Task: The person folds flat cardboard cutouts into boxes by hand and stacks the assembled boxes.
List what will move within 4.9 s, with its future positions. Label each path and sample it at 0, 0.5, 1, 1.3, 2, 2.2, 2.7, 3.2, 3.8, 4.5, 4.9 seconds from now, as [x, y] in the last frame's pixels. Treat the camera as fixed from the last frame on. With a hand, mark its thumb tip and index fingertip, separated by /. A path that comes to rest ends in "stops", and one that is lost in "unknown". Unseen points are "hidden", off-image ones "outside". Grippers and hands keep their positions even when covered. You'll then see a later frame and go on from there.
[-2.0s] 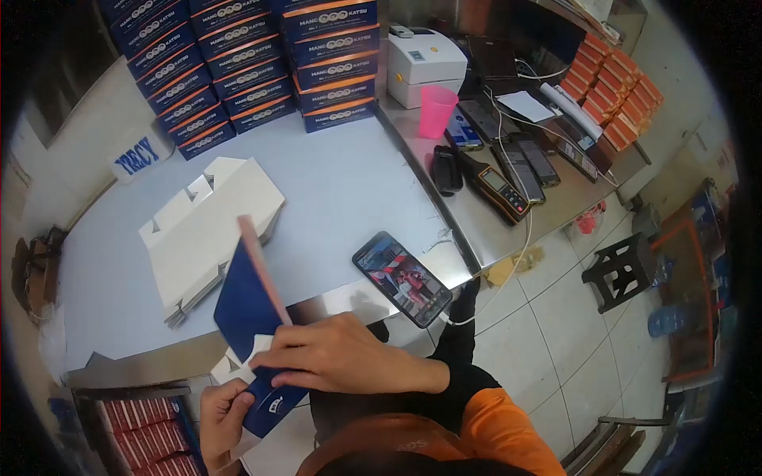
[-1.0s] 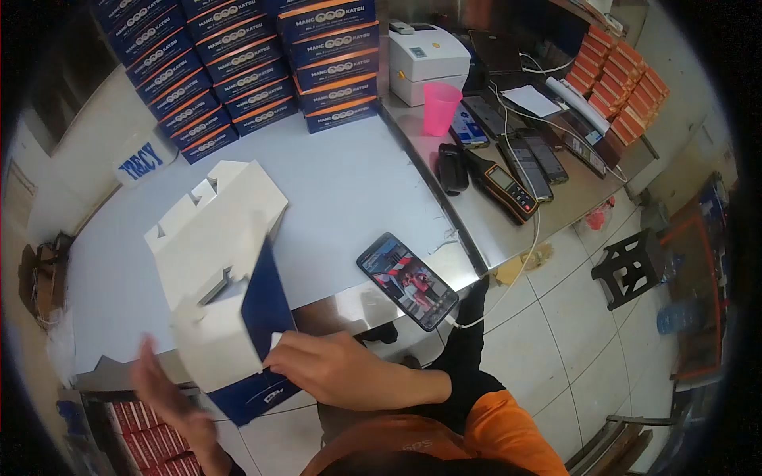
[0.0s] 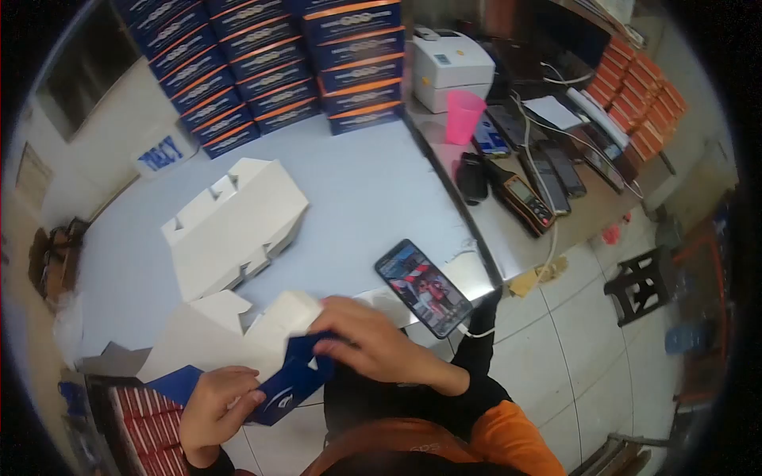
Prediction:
blue and orange cardboard box: [244, 355] [226, 357] [256, 326] [268, 323] [288, 327] [288, 333] [287, 331] [290, 328] [291, 296] [279, 135] [292, 127]
blue and orange cardboard box: [236, 227] [236, 227] [236, 227] [236, 227] [236, 227] [236, 227] [236, 227] [236, 227] [236, 227] [222, 263] [224, 260]
left hand: [262, 399]/[258, 400] [265, 386]/[261, 391] [235, 359]/[215, 348] [247, 363]/[239, 358] [236, 363]/[233, 351] [257, 369]/[248, 355] [264, 376]/[232, 344] [266, 377]/[244, 348] [275, 354]/[232, 300] [223, 340]/[219, 320] [205, 329]/[214, 318]
right hand: [319, 347]/[307, 334] [283, 377]/[277, 361] [300, 336]/[307, 333] [293, 366]/[293, 363] [347, 305]/[324, 266] [339, 311]/[313, 272] [325, 348]/[320, 291] [334, 348]/[326, 314] [326, 333]/[285, 311] [288, 139]/[272, 125] [279, 167]/[261, 143]

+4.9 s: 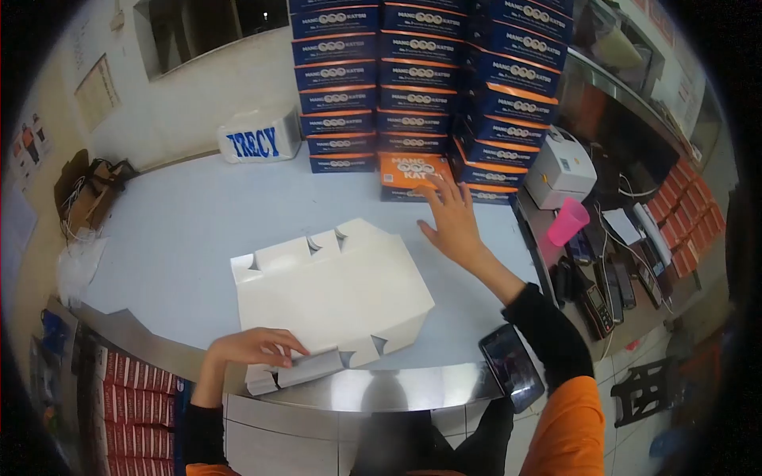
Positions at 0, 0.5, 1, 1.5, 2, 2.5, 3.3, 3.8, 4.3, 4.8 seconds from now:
blue and orange cardboard box: [330, 294] [337, 250] [418, 382] [423, 402] [409, 413] [432, 399] [403, 371] [370, 396] [376, 397] [390, 406]
left hand: [294, 364]/[305, 353] [271, 287]/[265, 297] [347, 450]/[346, 447] [379, 447]/[372, 464] [382, 452]/[373, 464] [337, 447]/[350, 438] [278, 393]/[249, 347] [386, 435]/[374, 435] [390, 411]/[379, 418] [411, 438]/[404, 439]
right hand: [427, 223]/[422, 194] [342, 392]/[334, 365] [439, 405]/[465, 373] [449, 444]/[451, 423] [436, 457]/[420, 438] [467, 410]/[461, 394] [508, 381]/[496, 388] [478, 401]/[475, 349] [488, 403]/[498, 391] [441, 442]/[445, 430]

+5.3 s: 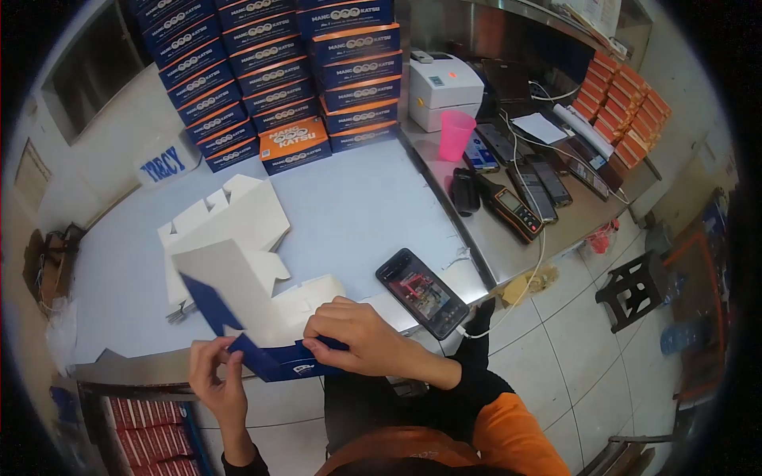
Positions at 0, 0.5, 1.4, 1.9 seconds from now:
blue and orange cardboard box: [262, 315] [291, 289] [293, 315] [298, 311]
left hand: [238, 352]/[226, 343] [255, 339]/[246, 333] [259, 339]/[226, 307] [273, 365]/[251, 324]
right hand: [308, 347]/[316, 341] [290, 373]/[280, 357] [340, 301]/[332, 255] [339, 337]/[335, 292]

